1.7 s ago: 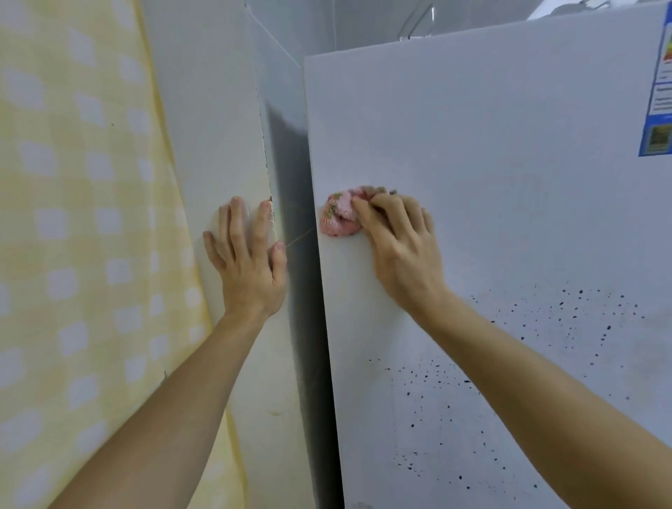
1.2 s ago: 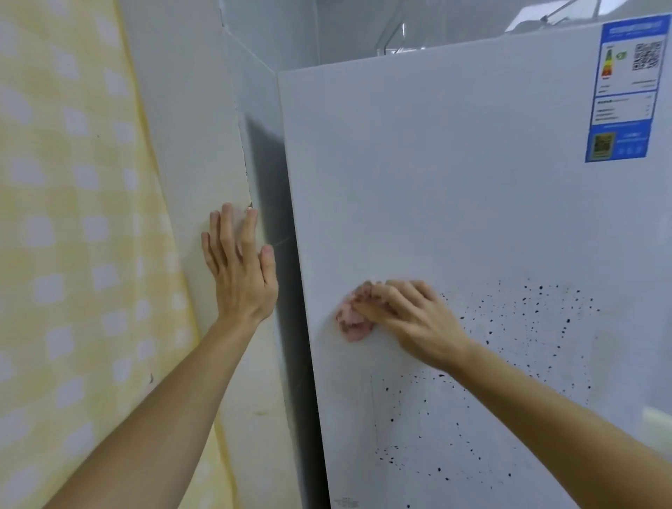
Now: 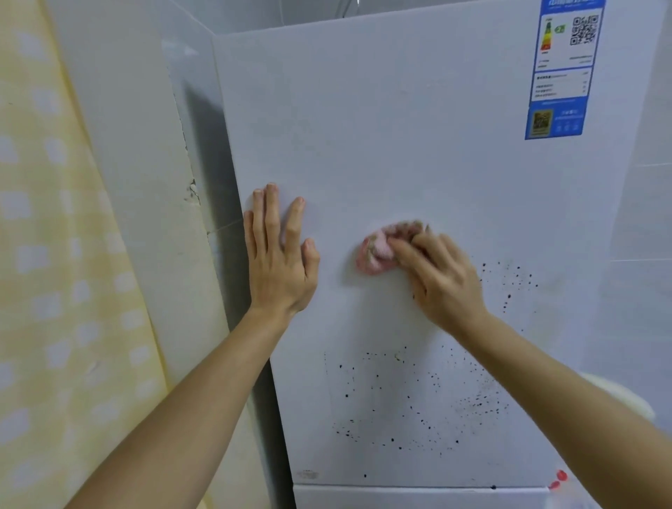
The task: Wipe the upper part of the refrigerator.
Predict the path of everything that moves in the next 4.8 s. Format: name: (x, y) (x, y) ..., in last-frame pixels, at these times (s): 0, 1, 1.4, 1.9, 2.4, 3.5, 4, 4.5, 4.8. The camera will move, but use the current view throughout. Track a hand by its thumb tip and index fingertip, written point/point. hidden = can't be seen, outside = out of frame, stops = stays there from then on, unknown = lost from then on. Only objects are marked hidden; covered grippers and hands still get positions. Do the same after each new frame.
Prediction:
pink patterned cloth: (386, 247) (458, 313) (483, 207) (489, 326) (520, 304) (535, 337) (534, 313) (536, 228) (473, 325)
left hand: (302, 235)/(293, 196) (348, 241)/(348, 198) (356, 240)/(350, 197) (375, 245)/(362, 200) (384, 250)/(377, 202) (392, 251)/(390, 205) (390, 252)/(389, 206) (369, 261)/(362, 219) (341, 268)/(332, 230)
right hand: (418, 254)/(399, 241) (464, 332)/(446, 307) (519, 213)/(493, 194) (520, 327)/(493, 308) (551, 301)/(529, 289) (547, 325)/(533, 315) (549, 316)/(539, 302) (564, 245)/(550, 220) (499, 316)/(481, 308)

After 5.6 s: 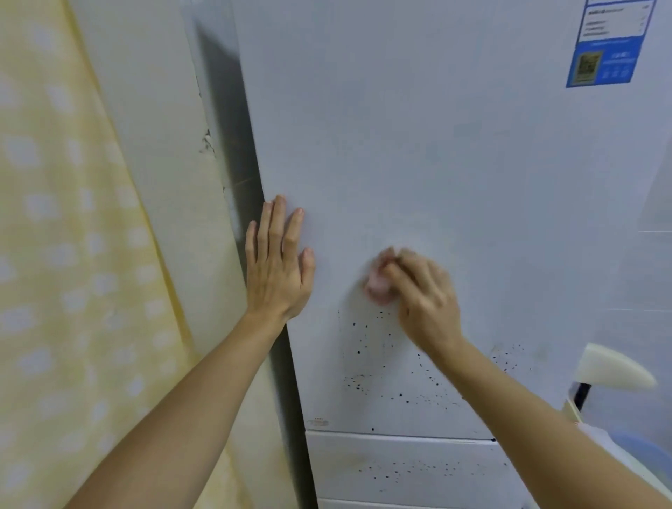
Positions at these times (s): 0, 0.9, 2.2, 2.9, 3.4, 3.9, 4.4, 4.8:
pink patterned cloth: (382, 278) (350, 327) (305, 221) (319, 248) (313, 360) (337, 263) (377, 279) (356, 281)
left hand: (300, 245)/(291, 205) (294, 249)/(289, 206) (272, 255)/(219, 203) (268, 254)/(233, 206) (260, 257)/(230, 207) (275, 260)/(248, 211) (295, 268)/(275, 215) (296, 269)/(278, 216)
right hand: (407, 269)/(394, 260) (364, 325)/(351, 320) (332, 225)/(314, 212) (346, 249)/(324, 239) (329, 365)/(310, 351) (367, 269)/(345, 259) (401, 270)/(382, 265) (379, 275)/(362, 268)

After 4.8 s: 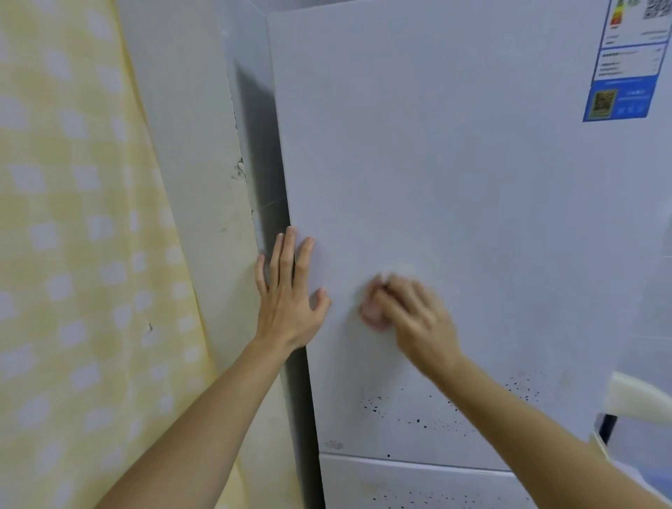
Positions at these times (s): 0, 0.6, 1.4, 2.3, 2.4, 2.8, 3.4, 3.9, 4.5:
pink patterned cloth: (376, 302) (489, 226) (539, 232) (561, 297) (543, 354) (634, 237) (572, 373) (501, 382) (453, 380)
left hand: (317, 288)/(302, 238) (350, 278)/(353, 222) (385, 288)/(393, 230) (431, 284)/(427, 229) (431, 283)/(426, 229) (434, 284)/(440, 228) (434, 288)/(441, 231) (536, 377)/(514, 347) (424, 344)/(433, 341)
right hand: (399, 297)/(381, 290) (512, 229)/(498, 223) (569, 236)/(549, 223) (583, 294)/(566, 293) (565, 343)/(548, 337) (661, 235)/(641, 227) (594, 391)/(575, 366) (509, 380)/(501, 338) (491, 360)/(476, 364)

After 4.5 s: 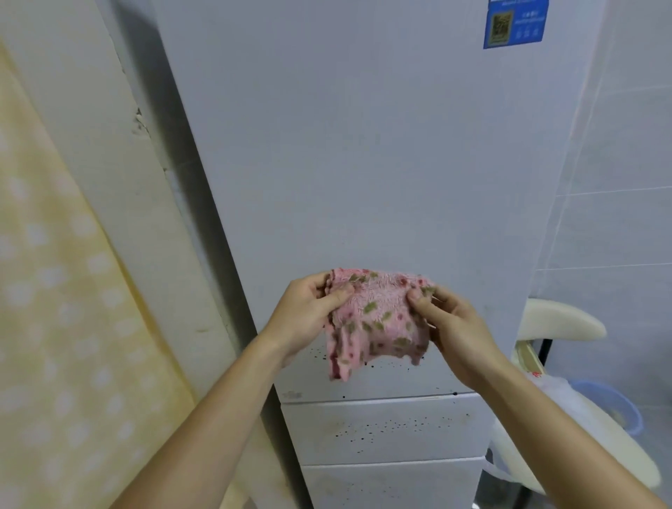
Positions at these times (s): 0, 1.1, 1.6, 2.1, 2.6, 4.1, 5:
pink patterned cloth: (378, 317) (376, 307) (379, 231) (384, 228) (368, 220) (249, 195) (379, 160)
left hand: (350, 287)/(359, 283) (361, 273)/(371, 266) (357, 231)/(353, 227) (349, 237)/(349, 230) (290, 204)/(288, 197) (162, 169)/(130, 127) (255, 181)/(237, 139)
right hand: (410, 294)/(400, 301) (398, 279)/(394, 288) (388, 233)/(402, 213) (366, 246)/(374, 223) (331, 227)/(341, 189) (224, 219)/(205, 184) (349, 171)/(350, 130)

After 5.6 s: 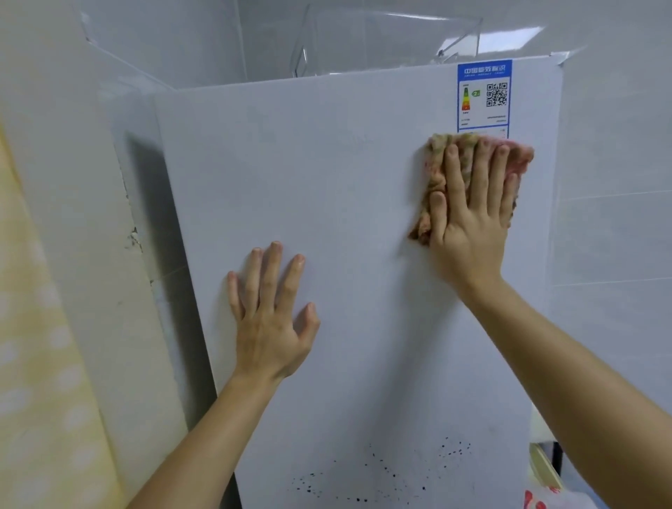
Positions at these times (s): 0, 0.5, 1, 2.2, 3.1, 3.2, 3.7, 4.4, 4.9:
pink patterned cloth: (469, 184) (469, 293) (514, 298) (323, 311) (263, 378) (263, 367) (231, 283) (362, 231) (404, 377)
left hand: (306, 299)/(291, 253) (347, 302)/(331, 257) (347, 303)/(331, 257) (248, 298)/(230, 253) (177, 310)/(149, 266) (173, 311)/(141, 268) (162, 317)/(139, 276) (169, 317)/(137, 279) (248, 321)/(229, 283)
right hand: (443, 191)/(460, 150) (445, 294)/(445, 259) (500, 305)/(516, 271) (295, 328)/(283, 292) (246, 400)/(221, 370) (250, 381)/(220, 353) (204, 298)/(197, 261) (344, 237)/(347, 197) (382, 389)/(377, 353)

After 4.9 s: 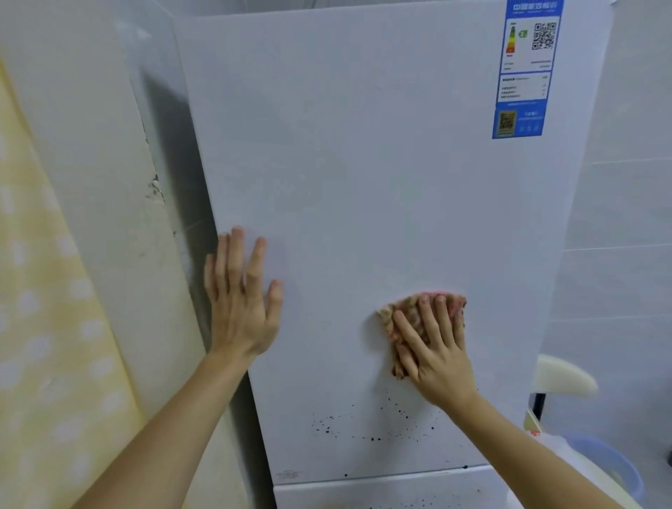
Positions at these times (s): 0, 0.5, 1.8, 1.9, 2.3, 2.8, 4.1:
pink patterned cloth: (423, 329) (508, 204) (415, 315) (396, 320) (366, 345) (333, 392) (313, 420)
left hand: (274, 274)/(255, 235) (318, 295)/(294, 249) (291, 338)/(274, 303) (286, 344)/(269, 309) (254, 370)/(245, 337) (225, 394)/(201, 364) (233, 415)/(217, 391)
right hand: (401, 340)/(398, 306) (489, 206)/(501, 169) (388, 322)/(395, 291) (372, 326)/(377, 295) (340, 348)/(343, 318) (307, 400)/(306, 371) (294, 426)/(282, 404)

